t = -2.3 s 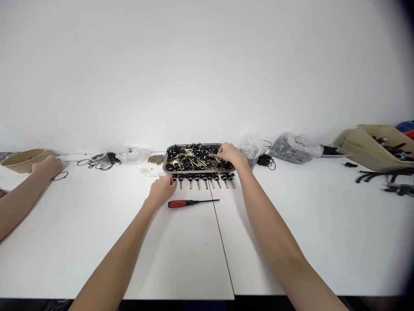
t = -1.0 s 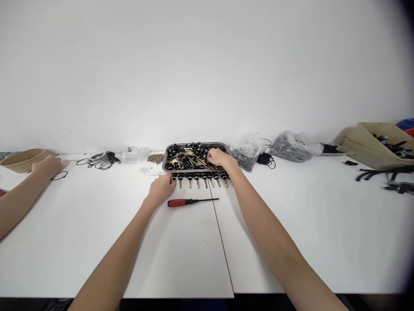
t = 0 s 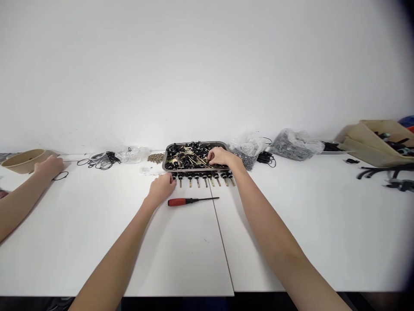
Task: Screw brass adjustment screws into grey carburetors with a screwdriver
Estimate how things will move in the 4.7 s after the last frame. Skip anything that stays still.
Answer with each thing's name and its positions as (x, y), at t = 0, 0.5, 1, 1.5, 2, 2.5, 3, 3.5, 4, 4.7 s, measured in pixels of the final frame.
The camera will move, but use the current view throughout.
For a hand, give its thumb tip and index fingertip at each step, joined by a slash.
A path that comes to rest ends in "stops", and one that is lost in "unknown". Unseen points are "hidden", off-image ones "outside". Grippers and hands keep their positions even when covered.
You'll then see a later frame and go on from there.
brass key with black head: hidden hidden hidden (214, 146) (176, 163) (164, 165) (168, 179) stops
left hand: (174, 180)/(171, 185) (173, 180)/(171, 185) (173, 180)/(171, 185) (171, 173)/(170, 179) (178, 170)/(179, 164) (164, 166)/(163, 163) (166, 175)/(167, 176) stops
right hand: (212, 165)/(209, 162) (213, 159)/(211, 158) (215, 158)/(212, 156) (215, 153)/(211, 149) (182, 166)/(176, 161) (178, 158)/(177, 156) (189, 158)/(189, 157) stops

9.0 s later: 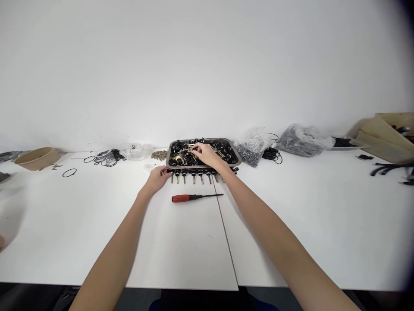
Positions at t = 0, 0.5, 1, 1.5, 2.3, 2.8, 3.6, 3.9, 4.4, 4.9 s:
right hand: (193, 151)/(192, 151) (196, 156)/(193, 153) (197, 158)/(193, 153) (198, 154)/(193, 148) (198, 157)/(192, 153) (196, 159)/(190, 154) stops

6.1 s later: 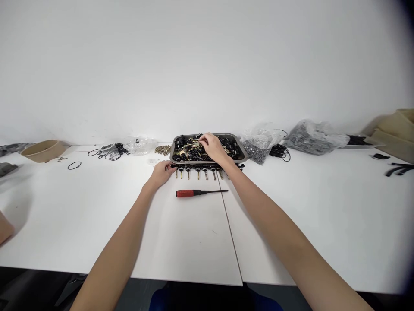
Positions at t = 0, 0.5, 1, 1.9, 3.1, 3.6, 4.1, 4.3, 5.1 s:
right hand: (202, 141)/(200, 142) (206, 133)/(202, 134) (198, 146)/(197, 148) (200, 144)/(198, 145) (202, 148)/(200, 149) stops

